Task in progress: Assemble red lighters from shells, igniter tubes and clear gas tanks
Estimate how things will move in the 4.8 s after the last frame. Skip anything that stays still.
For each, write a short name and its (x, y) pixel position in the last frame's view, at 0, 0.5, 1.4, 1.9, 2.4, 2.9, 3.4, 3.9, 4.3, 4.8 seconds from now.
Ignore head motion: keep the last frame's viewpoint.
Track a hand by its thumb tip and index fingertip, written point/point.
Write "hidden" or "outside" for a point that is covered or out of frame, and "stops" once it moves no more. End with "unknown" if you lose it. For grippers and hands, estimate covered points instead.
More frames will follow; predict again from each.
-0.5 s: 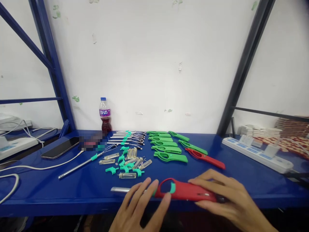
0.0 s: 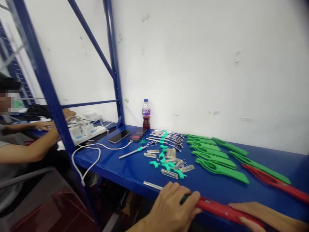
red lighter with metal igniter tube: (210, 206) (207, 202) (197, 186) (202, 188) (204, 193) stops
small purple-handled screwdriver: hidden hidden (285, 188) (276, 191) (280, 194) (251, 179) (239, 176) (240, 178) (238, 177) (243, 174)
teal lighter trigger: (213, 202) (203, 202) (198, 194) (195, 190) stops
left hand: (199, 209)/(197, 193) (197, 206)/(196, 187) (185, 189)/(189, 178) (191, 197)/(195, 178) (191, 197)/(194, 181) (190, 196)/(193, 180) stops

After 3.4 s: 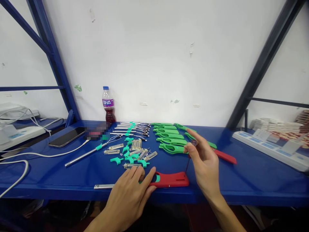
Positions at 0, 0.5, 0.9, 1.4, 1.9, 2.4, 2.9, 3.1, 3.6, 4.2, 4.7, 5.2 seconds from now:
small purple-handled screwdriver: (190, 155) (190, 157) (189, 156) (193, 153) (192, 156) (193, 154) (195, 159) (195, 160) (196, 162) (196, 163) (197, 160) (196, 159)
right hand: (187, 142)/(186, 133) (192, 150)/(186, 145) (190, 150)/(187, 140) (197, 148)/(193, 137) (192, 150)/(190, 140) (191, 152)/(193, 142) (197, 155)/(200, 147) (196, 155)/(196, 150) (197, 156)/(199, 152) (198, 158)/(199, 151) (203, 155)/(201, 147) (199, 155)/(198, 149)

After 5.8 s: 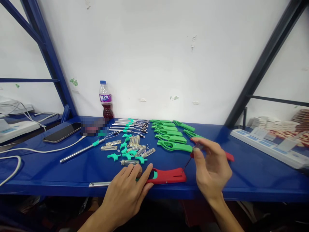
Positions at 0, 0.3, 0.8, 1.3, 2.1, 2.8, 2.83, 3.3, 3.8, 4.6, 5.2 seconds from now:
small purple-handled screwdriver: (193, 154) (195, 152) (193, 153) (194, 152) (192, 152) (192, 153) (192, 153) (191, 149) (189, 163) (188, 162) (187, 160)
right hand: (194, 151)/(199, 142) (191, 152)/(197, 144) (193, 152)/(199, 141) (189, 153)/(195, 143) (188, 155)/(196, 146) (188, 155)/(188, 144) (188, 155)/(189, 144) (182, 153)/(181, 146) (180, 163)/(181, 168) (181, 162)/(180, 168) (179, 159)/(178, 164)

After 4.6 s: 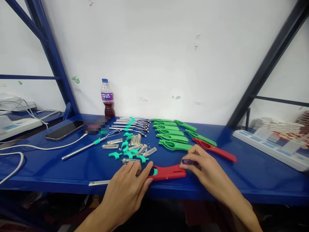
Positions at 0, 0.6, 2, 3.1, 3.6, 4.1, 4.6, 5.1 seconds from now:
red lighter with metal igniter tube: (158, 173) (158, 171) (158, 173) (156, 174) (158, 177) (158, 181) (159, 181) (157, 178)
small purple-handled screwdriver: (190, 162) (189, 160) (156, 135) (167, 168) (176, 170) (181, 174) (188, 182) (178, 187)
teal lighter trigger: (155, 171) (155, 170) (156, 172) (155, 172) (160, 176) (161, 178) (163, 180) (161, 177)
left hand: (149, 177)/(153, 162) (149, 176)/(152, 162) (150, 178)/(153, 163) (150, 178)/(152, 163) (148, 185)/(148, 176) (142, 188)/(147, 183) (144, 185)/(143, 191) (145, 179)/(148, 169)
right hand: (183, 161)/(182, 167) (181, 159)/(180, 164) (150, 140)/(151, 135) (160, 162)/(165, 170) (170, 159)/(175, 175) (172, 161)/(180, 178) (179, 163)/(183, 180) (158, 179)/(157, 173)

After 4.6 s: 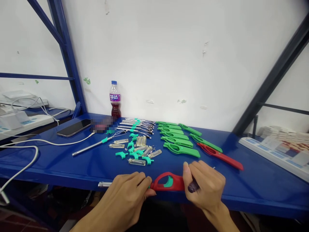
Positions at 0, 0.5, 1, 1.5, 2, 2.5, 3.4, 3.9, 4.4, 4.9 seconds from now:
red lighter with metal igniter tube: (165, 182) (163, 180) (162, 178) (161, 177) (162, 178) (162, 179) (163, 179) (168, 179) (171, 178) (167, 175)
small purple-handled screwdriver: (194, 186) (183, 191) (179, 189) (179, 188) (180, 187) (190, 182) (205, 170) (193, 179) stops
red lighter shell cover half: hidden hidden hidden hidden hidden (176, 168) (195, 164) (187, 159) stops
teal lighter trigger: (169, 182) (167, 179) (167, 178) (168, 178) (168, 178) (168, 179) (169, 178) (172, 176) (173, 174) (138, 136)
left hand: (151, 186)/(149, 192) (151, 179)/(154, 171) (148, 175)/(152, 170) (148, 174)/(151, 171) (149, 174)/(152, 173) (149, 175)/(152, 173) (149, 174)/(155, 166) (163, 172)/(164, 173) (162, 166)/(164, 166) (127, 141)/(130, 145)
right hand: (186, 166)/(189, 184) (164, 181)/(163, 175) (161, 184)/(164, 177) (161, 183)/(165, 177) (162, 181)/(167, 177) (172, 170)/(173, 169) (190, 164)/(190, 162) (182, 168)/(179, 170) stops

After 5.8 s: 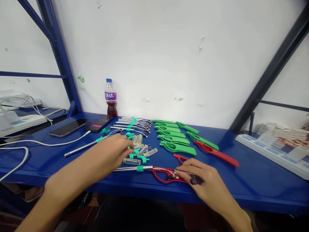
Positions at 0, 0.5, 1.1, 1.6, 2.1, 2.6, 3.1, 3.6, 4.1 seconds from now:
red lighter with metal igniter tube: (162, 174) (170, 178) (170, 177) (176, 176) (172, 177) (173, 177) (174, 178) stops
small purple-handled screwdriver: (196, 180) (198, 183) (196, 183) (196, 178) (196, 176) (201, 172) (198, 181) (197, 183) (198, 185)
clear gas tank: (183, 173) (185, 173) (185, 172) (185, 168) (186, 165) (193, 159) (184, 167) (185, 171) (184, 171)
left hand: (136, 152)/(137, 157) (171, 169)/(172, 173) (166, 169)/(170, 172) (173, 169)/(171, 171) (169, 169)/(170, 172) (162, 171)/(168, 174) (174, 168)/(174, 167) (165, 169)/(172, 172) (164, 169)/(172, 173)
right hand: (180, 171)/(175, 173) (180, 175)/(172, 172) (180, 172)/(173, 171) (183, 169)/(177, 168) (186, 166)/(179, 164) (191, 162)/(185, 159) (184, 169)/(178, 164) (182, 172)/(177, 167) (182, 173)/(177, 171)

